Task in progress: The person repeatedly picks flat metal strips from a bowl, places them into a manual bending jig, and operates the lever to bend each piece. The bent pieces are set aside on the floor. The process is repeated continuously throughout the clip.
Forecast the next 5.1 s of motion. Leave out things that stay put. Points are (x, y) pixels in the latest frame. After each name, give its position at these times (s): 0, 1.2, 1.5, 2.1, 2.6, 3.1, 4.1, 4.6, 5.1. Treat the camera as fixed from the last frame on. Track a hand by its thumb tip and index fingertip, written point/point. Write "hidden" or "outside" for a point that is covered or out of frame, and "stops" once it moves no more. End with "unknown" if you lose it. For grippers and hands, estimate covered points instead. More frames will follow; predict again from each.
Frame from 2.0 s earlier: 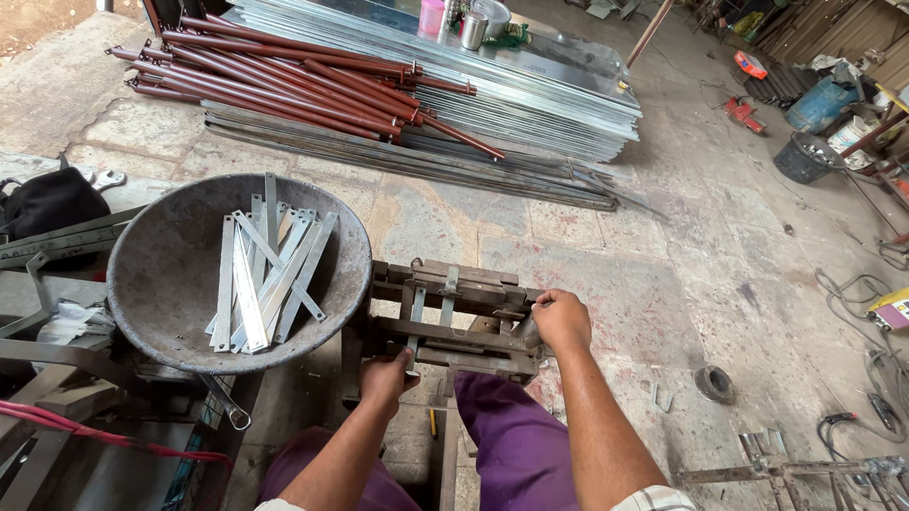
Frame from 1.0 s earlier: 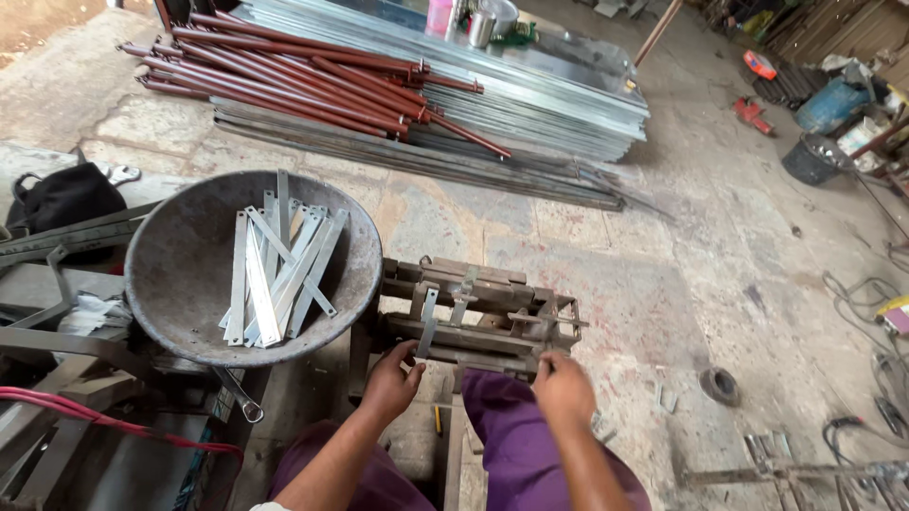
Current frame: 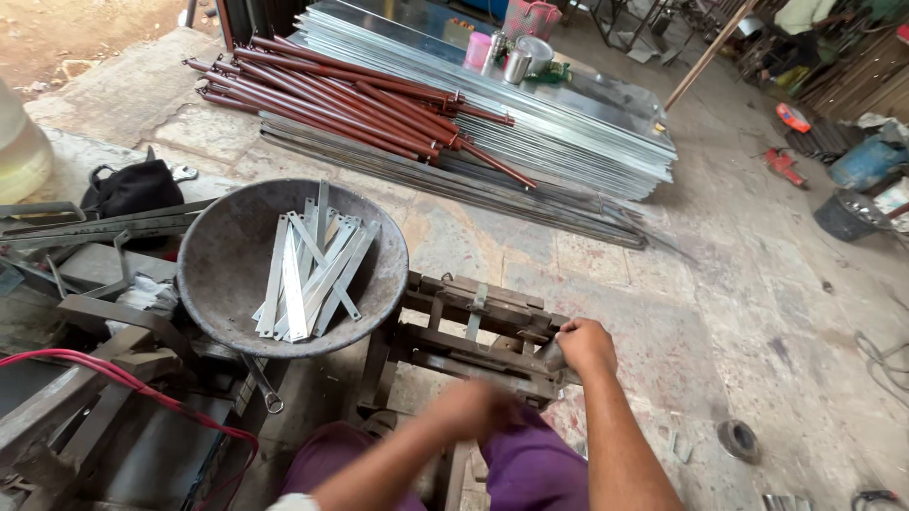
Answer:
bending jig lever: (551, 351) (556, 350) (557, 351) (553, 349) (556, 347) (556, 346) (550, 403) (552, 350) (550, 347)
flat metal strip: (347, 278) (347, 278) (359, 264) (415, 302) (436, 427) (442, 369) (435, 379) (439, 355) (434, 403)
left hand: (501, 425)/(510, 413) (326, 294)/(316, 292) (348, 296)/(328, 282) (404, 359)/(409, 357) (425, 442)/(430, 440) (431, 394)/(433, 385) (416, 378)/(418, 369) (448, 377)/(441, 364) (411, 410)/(405, 396)
right hand: (559, 335)/(563, 331) (561, 331)/(564, 332) (563, 331)/(566, 333) (564, 329)/(566, 331) (565, 326)/(567, 329) (564, 328)/(565, 332) (529, 434)/(530, 419) (560, 335)/(563, 329) (559, 328)/(562, 324)

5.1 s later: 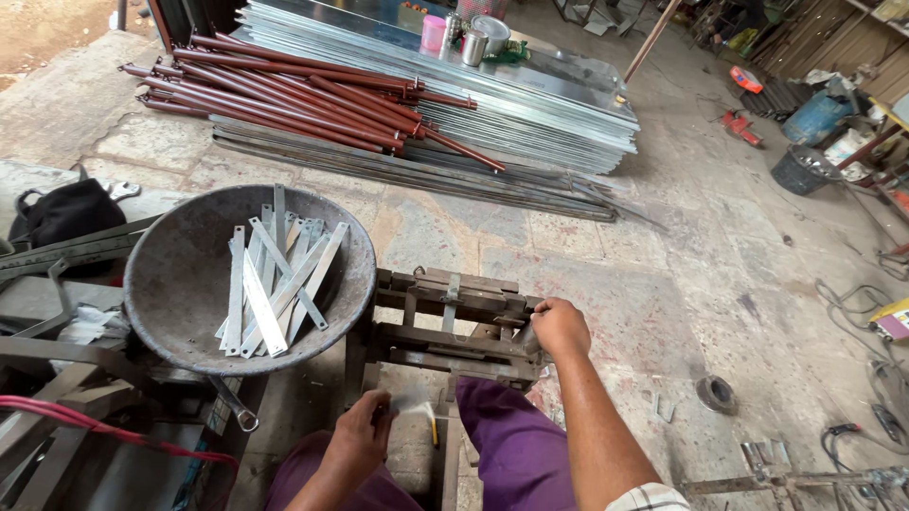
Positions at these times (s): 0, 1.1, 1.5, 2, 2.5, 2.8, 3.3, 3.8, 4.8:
bending jig lever: (527, 335) (530, 332) (530, 330) (533, 342) (538, 367) (533, 338) (529, 338) (530, 335) (536, 334)
flat metal strip: (408, 407) (422, 333) (420, 333) (422, 329) (428, 335) (428, 334) (507, 409) hidden hidden
flat metal strip: (317, 278) (317, 278) (317, 278) (317, 278) (317, 278) (317, 278) (317, 278) (317, 278) (422, 392)
left hand: (392, 412)/(385, 398) (418, 355)/(418, 364) (418, 354)/(420, 363) (418, 354)/(418, 361) (409, 367)/(406, 357) (433, 364)/(429, 359) (505, 445)/(501, 441) (379, 306)/(365, 296) (420, 392)/(417, 386)
right hand: (534, 316)/(538, 311) (539, 314)/(542, 315) (538, 313)/(538, 317) (537, 336)/(535, 342) (535, 383)/(539, 374) (540, 325)/(541, 317) (536, 323)/(538, 318) (536, 319)/(538, 318) (546, 312)/(546, 314)

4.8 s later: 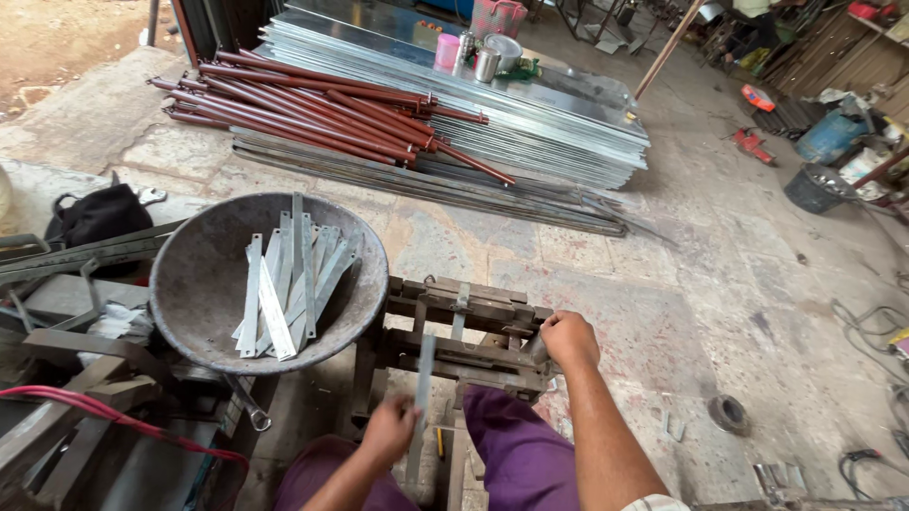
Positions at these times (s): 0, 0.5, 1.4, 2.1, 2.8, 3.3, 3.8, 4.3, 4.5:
bending jig lever: (535, 348) (531, 347) (529, 347) (528, 393) (528, 342) stops
flat metal strip: (420, 405) (414, 382) (415, 372) (412, 386) (414, 365) (408, 390) (414, 386) (421, 345) (419, 346)
left hand: (418, 404)/(415, 398) (410, 385)/(404, 387) (415, 369)/(408, 380) (396, 372)/(389, 366) (413, 382)/(406, 368) (411, 406)/(409, 409) (409, 404)/(411, 410) (411, 370)/(412, 376) (411, 369)/(412, 375)
right hand: (546, 326)/(546, 328) (541, 327)/(541, 330) (538, 326)/(539, 330) (510, 426)/(514, 403) (530, 324)/(536, 330) stops

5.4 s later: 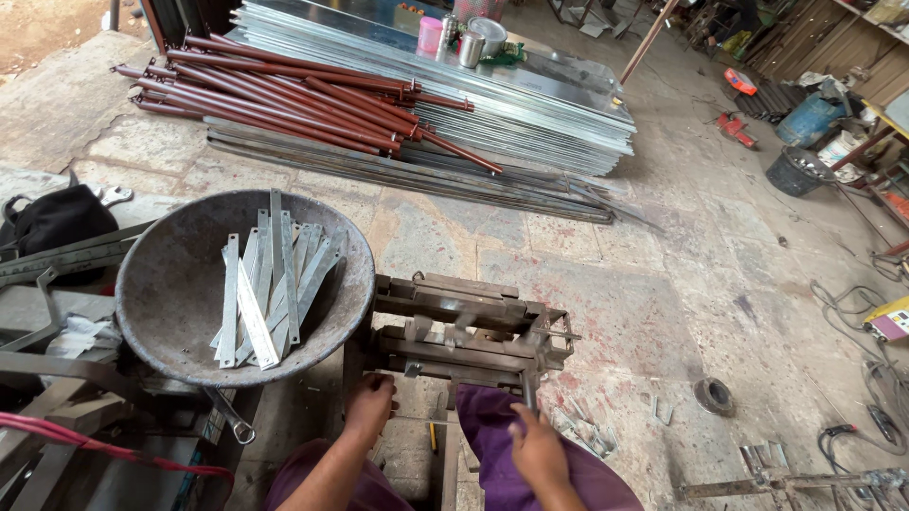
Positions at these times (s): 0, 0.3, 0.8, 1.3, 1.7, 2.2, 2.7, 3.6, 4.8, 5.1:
bending jig lever: (530, 390) (530, 382) (521, 355) (520, 359) (521, 352) (523, 349) (521, 345) (521, 347) (528, 405) (527, 362)
flat metal strip: (412, 365) (417, 344) (419, 350) (507, 429) hidden hidden hidden hidden hidden hidden
flat metal strip: (290, 277) (290, 277) (290, 277) (290, 277) (290, 277) (259, 265) (408, 434) (405, 378) (407, 397) (411, 364)
left hand: (391, 380)/(391, 378) (409, 388)/(405, 370) (413, 366)/(410, 380) (507, 466)/(499, 444) (390, 377)/(390, 361) (286, 299)/(283, 295) (412, 463)/(415, 465) (406, 406)/(407, 388) (390, 393)/(394, 390) (399, 397)/(403, 365)
right hand: (515, 420)/(518, 406) (524, 402)/(522, 397) (530, 359)/(528, 343) (529, 347)/(525, 337) (523, 338)/(527, 330) (526, 334)/(530, 327) (528, 329)/(532, 323) (526, 329)/(529, 326) (514, 434)/(506, 431) (529, 363)/(529, 357)

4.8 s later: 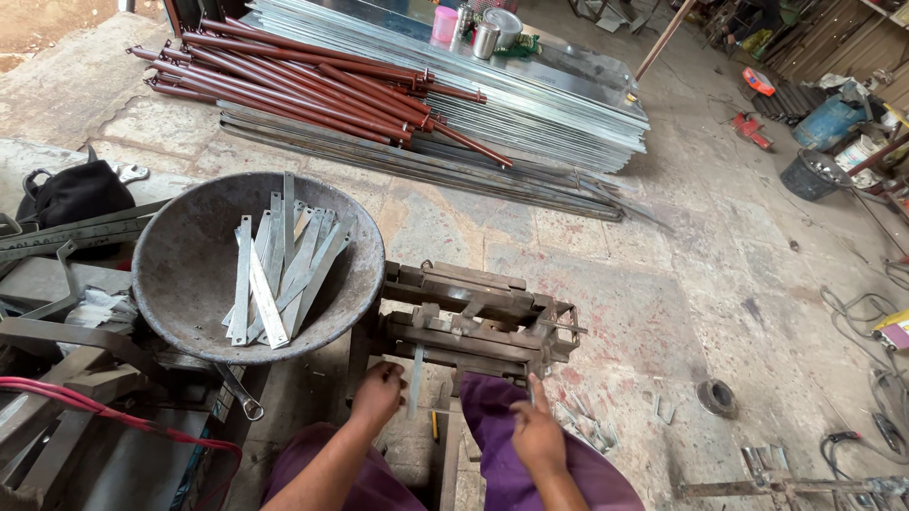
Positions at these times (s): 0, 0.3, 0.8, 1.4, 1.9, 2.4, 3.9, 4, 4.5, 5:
bending jig lever: (535, 386) (536, 344) (528, 335) (528, 334) (529, 338) (527, 332) (533, 339) (537, 351) (545, 337) (531, 330)
flat metal strip: (416, 373) (421, 341) (401, 376) (411, 383) (424, 339) (417, 328) (421, 325) (422, 324) (432, 322) (423, 359)
left hand: (400, 369)/(403, 366) (409, 373)/(414, 341) (394, 397)/(391, 379) (410, 398)/(409, 409) (416, 363)/(418, 365) (413, 354)/(414, 357) (416, 349)/(417, 357) (411, 347)/(412, 356) (430, 361)/(426, 350) (422, 385)/(416, 384)
right hand: (521, 414)/(513, 411) (539, 345)/(539, 339) (534, 322)/(535, 317) (534, 320)/(536, 316) (533, 320)/(534, 321) (531, 315)/(532, 318) (535, 341)/(535, 342) (535, 358)/(535, 356) (541, 350)/(546, 349) (533, 311)/(537, 311)

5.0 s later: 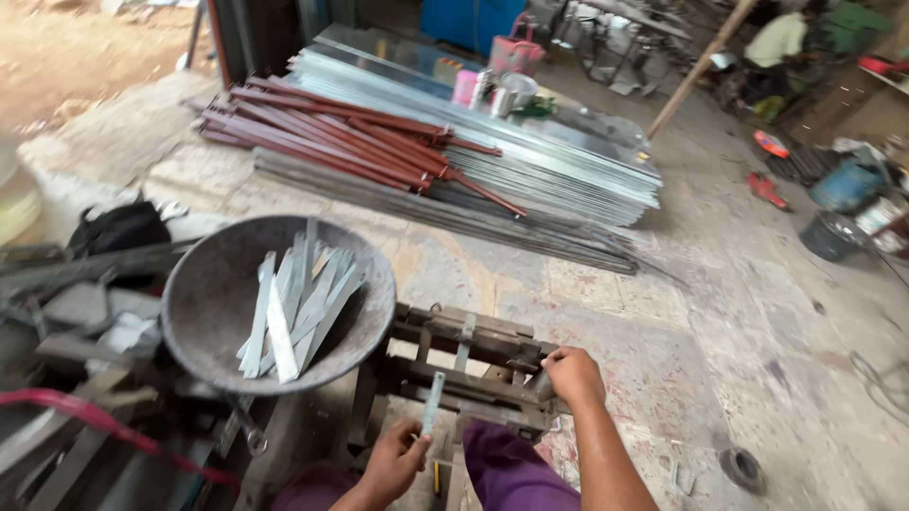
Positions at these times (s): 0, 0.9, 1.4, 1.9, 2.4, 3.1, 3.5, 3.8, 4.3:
bending jig lever: (541, 382) (544, 386) (543, 380) (544, 381) (544, 381) (548, 429) (544, 384) (547, 377) (551, 375)
flat metal strip: hidden (326, 290) (417, 402) (419, 426) (428, 397) (429, 415) (435, 382) (423, 393) (418, 409)
left hand: (428, 432)/(423, 430) (334, 324)/(333, 322) (412, 418)/(414, 418) (417, 437)/(411, 435) (428, 409)/(424, 407) (418, 407)/(419, 393) (431, 415)/(435, 384) (427, 418)/(423, 411) (417, 434)/(418, 418)
right hand: (543, 362)/(548, 363) (552, 362)/(554, 365) (550, 359)/(552, 363) (553, 360)/(553, 364) (551, 357)/(554, 363) (527, 457)/(532, 443) (551, 373)/(554, 373) (556, 359)/(556, 358) (560, 354)/(562, 353)

